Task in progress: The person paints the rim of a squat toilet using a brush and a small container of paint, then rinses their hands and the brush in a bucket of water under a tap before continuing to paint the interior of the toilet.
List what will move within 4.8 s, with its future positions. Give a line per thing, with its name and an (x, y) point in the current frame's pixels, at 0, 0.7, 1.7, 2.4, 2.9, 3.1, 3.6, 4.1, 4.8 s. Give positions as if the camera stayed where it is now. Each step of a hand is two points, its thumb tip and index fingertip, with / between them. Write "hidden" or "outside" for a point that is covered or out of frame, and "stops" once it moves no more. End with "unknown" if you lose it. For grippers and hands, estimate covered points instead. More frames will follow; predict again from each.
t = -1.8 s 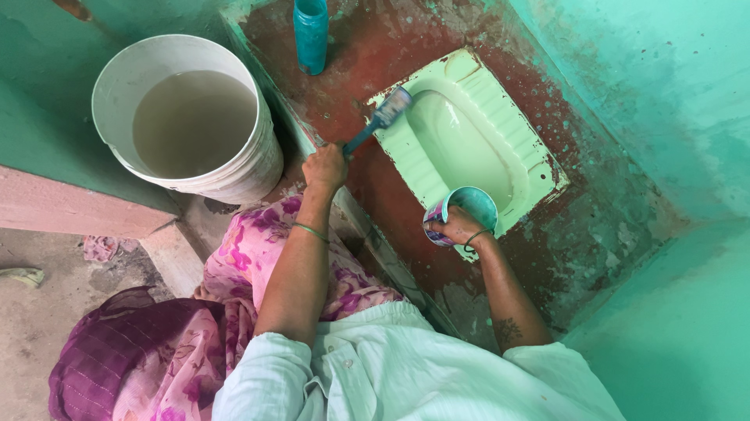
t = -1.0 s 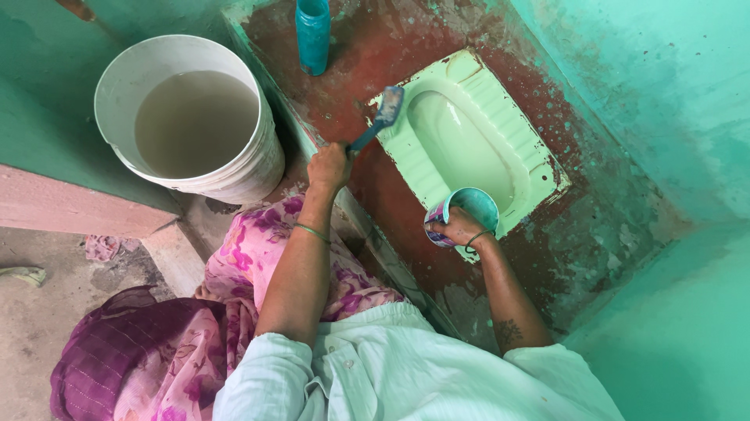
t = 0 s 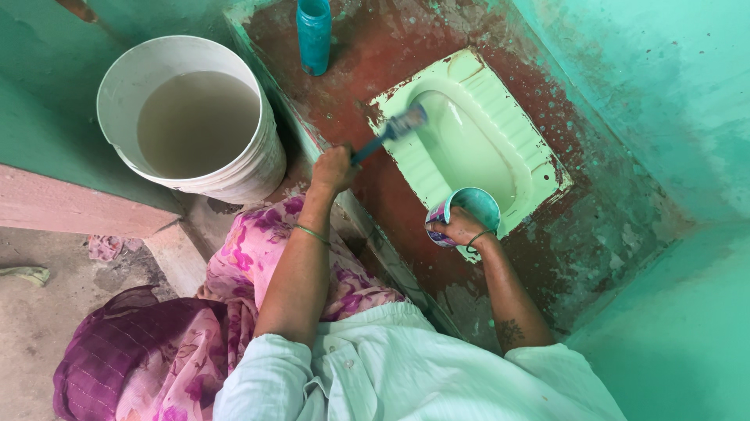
blue long-handled brush: (388, 133) (378, 126) (410, 165) (388, 133) (400, 146) (368, 117) (416, 175) (397, 142) (378, 125)
left hand: (360, 167)/(352, 158) (358, 162)/(351, 154) (376, 183)/(369, 175) (364, 164)/(357, 157) (369, 166)/(362, 158) (353, 154)/(344, 147) (373, 182)/(375, 174) (369, 168)/(364, 158) (359, 159)/(352, 149)

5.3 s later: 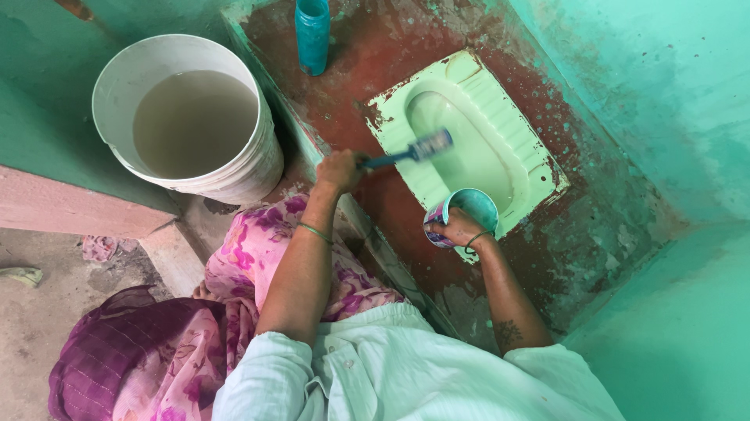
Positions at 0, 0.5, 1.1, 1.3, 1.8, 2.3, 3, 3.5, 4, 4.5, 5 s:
blue long-handled brush: (405, 154) (404, 151) (373, 119) (410, 161) (373, 119) (417, 187) (409, 167) (366, 116) (411, 174) (393, 141) (377, 123)
left hand: (367, 171)/(367, 159) (371, 172)/(370, 161) (358, 158)/(349, 149) (371, 179)/(371, 168) (353, 155)/(346, 149) (374, 190)/(377, 178) (369, 182)/(369, 169) (351, 153)/(343, 148) (368, 183)/(368, 171) (361, 167)/(356, 158) (352, 156)/(346, 148)

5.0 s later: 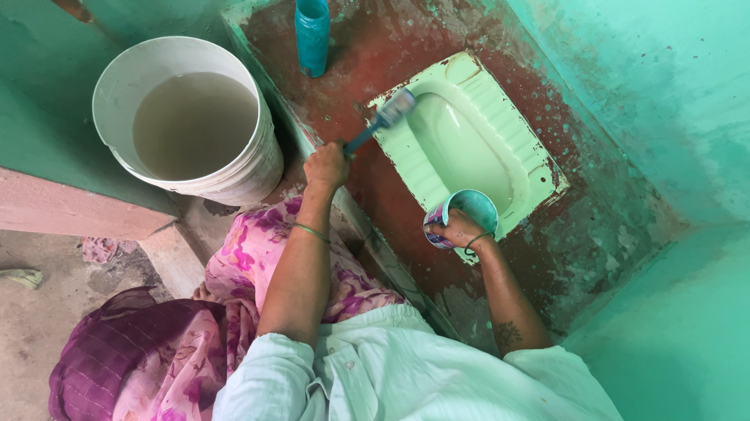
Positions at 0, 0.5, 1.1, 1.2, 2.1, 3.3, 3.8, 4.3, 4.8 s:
blue long-handled brush: (377, 124) (417, 185) (391, 138) (409, 166) (414, 182) (368, 119) (401, 157) (401, 162) (353, 117)
small paint tub with purple label: (461, 219) (462, 218) (462, 217) (462, 218) (461, 218) (461, 217) (464, 217) (461, 206) (427, 202)
left hand: (352, 156)/(346, 149) (373, 189)/(374, 178) (359, 172)/(351, 163) (365, 186)/(362, 175) (367, 189)/(367, 184) (352, 158)/(343, 151) (363, 176)/(362, 164) (363, 183)/(364, 171) (330, 158)/(326, 147)
right hand: (427, 228)/(431, 225) (428, 228)/(432, 225) (428, 228)/(433, 225) (428, 227)/(432, 224) (427, 228)/(431, 224) (424, 222)/(430, 220) (450, 232)/(450, 224) (431, 195)/(432, 175) (408, 188)/(413, 176)

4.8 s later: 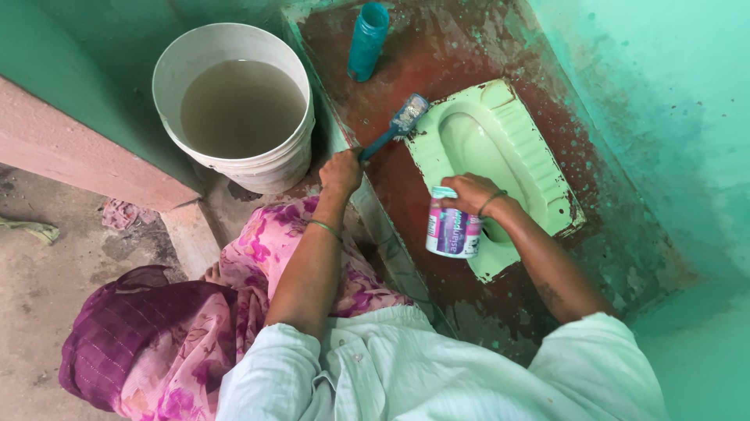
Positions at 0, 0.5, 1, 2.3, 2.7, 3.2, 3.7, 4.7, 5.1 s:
blue long-handled brush: (393, 130) (411, 185) (437, 192) stops
small paint tub with purple label: (454, 223) (433, 106) (249, 59) (207, 52) (228, 71) (227, 71) (205, 58) (198, 63) (196, 61)
left hand: (367, 163)/(364, 153) (362, 170)/(357, 156) (154, 14)/outside outside outside/(200, 1) (209, 5)/outside (209, 21)/(217, 51) (187, 69)/(197, 61) (185, 71)/(198, 62)
right hand: (438, 206)/(444, 197) (431, 124)/(442, 115) (251, 61)/(250, 38) (216, 62)/(207, 50) (234, 77)/(224, 70) (234, 80)/(225, 65) (226, 71)/(214, 55) (160, 7)/(170, 0) outside/(181, 4)

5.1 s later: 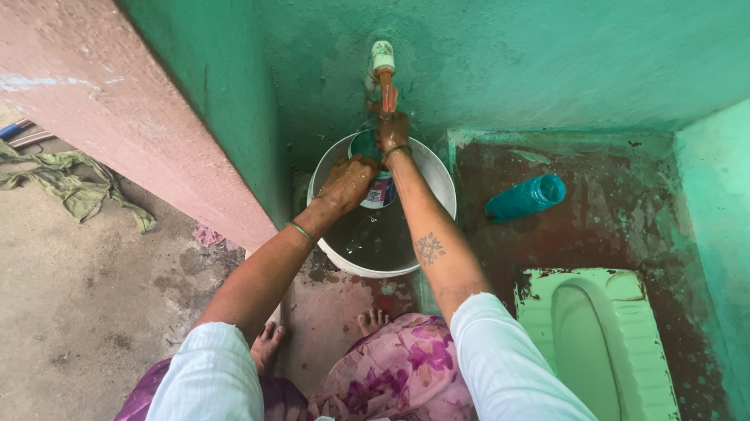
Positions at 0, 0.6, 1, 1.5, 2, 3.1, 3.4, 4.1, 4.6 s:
blue long-handled brush: (519, 330) (519, 330) (519, 330) (519, 330) (519, 330) (536, 372) (559, 369) (563, 418) (612, 299)
small paint tub with purple label: (373, 173) (381, 161) (392, 168) (400, 175) (457, 216) (590, 335) (547, 329) (558, 338) (558, 338)
orange tap handle: (388, 95) (388, 95) (388, 95) (383, 103) (409, 111) stops
left hand: (359, 178)/(373, 173) (373, 176)/(379, 168) (405, 118)/(385, 100) (385, 104)/(385, 98) (387, 102)/(396, 81) (486, 362)/(492, 348) (493, 359)/(488, 349) (507, 399)/(504, 377) (566, 315)/(548, 294)
right hand: (371, 101)/(380, 118) (394, 186)/(397, 153) (404, 185)/(406, 169) (409, 192)/(413, 179) (466, 238)/(475, 230) (569, 346)/(580, 344) (532, 336)/(544, 332) outside outside

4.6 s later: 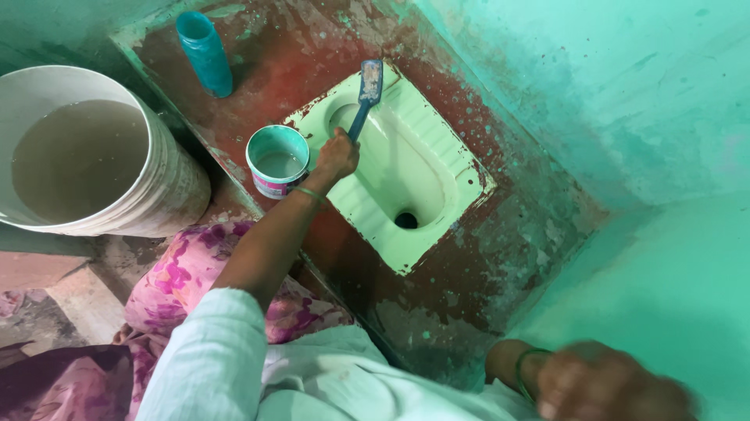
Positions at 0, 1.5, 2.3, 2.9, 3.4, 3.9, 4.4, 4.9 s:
blue long-handled brush: (366, 103) (425, 141) (368, 184) (265, 142) (341, 189) (331, 176) (290, 138) (306, 162)
small paint tub with purple label: (278, 161) (278, 161) (287, 161) (345, 109) (396, 203) (387, 203) (386, 199) (388, 196)
left hand: (359, 143)/(340, 137) (391, 169)/(389, 167) (328, 224)/(326, 224) (270, 186)/(257, 176) (312, 210)/(313, 198) (304, 203)/(303, 195) (286, 175)/(280, 173) (290, 188)/(287, 180)
right hand: (510, 402)/(488, 397) (353, 211)/(352, 196) (300, 179)/(290, 171) (369, 131)/(367, 118) (407, 218)/(406, 207) (393, 223)/(391, 211) (385, 219)/(388, 208) (382, 218)/(391, 207)

